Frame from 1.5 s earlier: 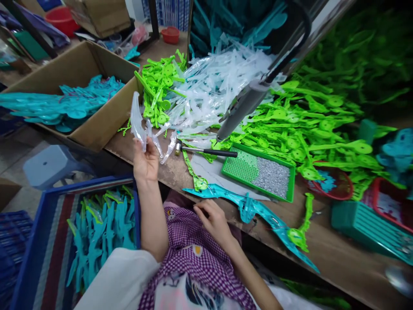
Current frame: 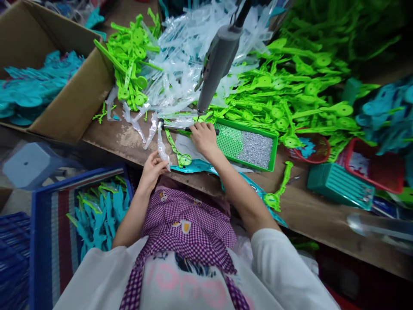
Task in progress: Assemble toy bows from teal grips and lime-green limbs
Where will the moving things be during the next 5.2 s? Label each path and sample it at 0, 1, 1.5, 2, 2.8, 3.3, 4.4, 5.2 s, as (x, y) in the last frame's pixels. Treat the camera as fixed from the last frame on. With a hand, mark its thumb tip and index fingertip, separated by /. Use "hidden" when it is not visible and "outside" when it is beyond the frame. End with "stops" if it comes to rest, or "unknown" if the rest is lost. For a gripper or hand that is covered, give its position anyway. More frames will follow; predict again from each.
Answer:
clear curved plastic blade: (161, 146) (162, 145) (169, 146) (170, 149) (173, 147) (171, 149) (165, 152) (165, 152)
small black-handled hammer: (186, 128) (181, 122) stops
left hand: (168, 160)/(160, 150) (173, 156)/(158, 143) (179, 159)/(164, 141) (180, 161)/(168, 143) (177, 163)/(172, 146) (176, 159)/(174, 147) (126, 89)/(119, 81) (144, 158)/(142, 156)
right hand: (192, 132)/(188, 131) (180, 173)/(184, 155) (181, 174)/(184, 157) (181, 174)/(184, 157) (181, 175)/(184, 158) (181, 177)/(183, 158) (177, 171)/(173, 170) (193, 141)/(187, 129)

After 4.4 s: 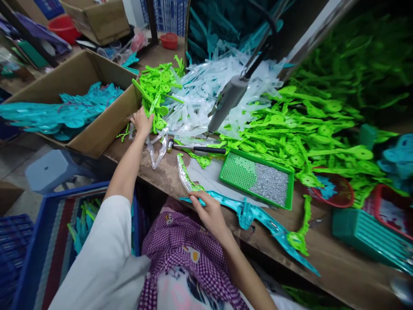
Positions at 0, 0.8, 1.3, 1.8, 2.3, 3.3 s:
lime-green bow limb: hidden (182, 164) (188, 202) (188, 182) stops
left hand: (151, 117)/(146, 110) (160, 182)/(158, 178) (171, 167)/(172, 167) (177, 170)/(182, 160) (179, 170)/(183, 160) (181, 171)/(185, 160)
right hand: (192, 200)/(187, 198) (211, 174)/(204, 160) (204, 233)/(199, 207) (195, 204)/(192, 189) (194, 201)/(192, 186) (198, 198)/(193, 187)

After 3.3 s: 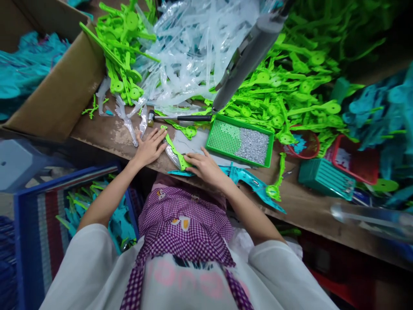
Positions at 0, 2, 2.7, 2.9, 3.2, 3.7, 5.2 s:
left hand: (165, 144)/(168, 132) (189, 162)/(189, 158) (186, 152)/(183, 143) (176, 139)/(173, 129) (173, 138)/(173, 131) (170, 132)/(168, 129) (166, 135)/(164, 131)

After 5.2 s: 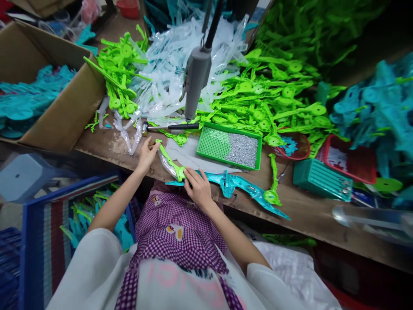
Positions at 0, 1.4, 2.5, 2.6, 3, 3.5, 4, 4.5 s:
gray electric screwdriver: (196, 79) (239, 98) (238, 101) (239, 102) (244, 100) (165, 107) (158, 109) (154, 111)
left hand: (159, 144)/(158, 140) (152, 157)/(158, 150) (163, 155)/(165, 152) (163, 155)/(165, 152) (163, 155)/(165, 153) (166, 157)/(170, 152) stops
right hand: (187, 179)/(182, 170) (231, 94)/(221, 103) (232, 94)/(221, 104) (232, 95)/(222, 105) (239, 94)/(225, 102) (149, 106)/(150, 116) (142, 108)/(148, 118) (141, 110)/(149, 120)

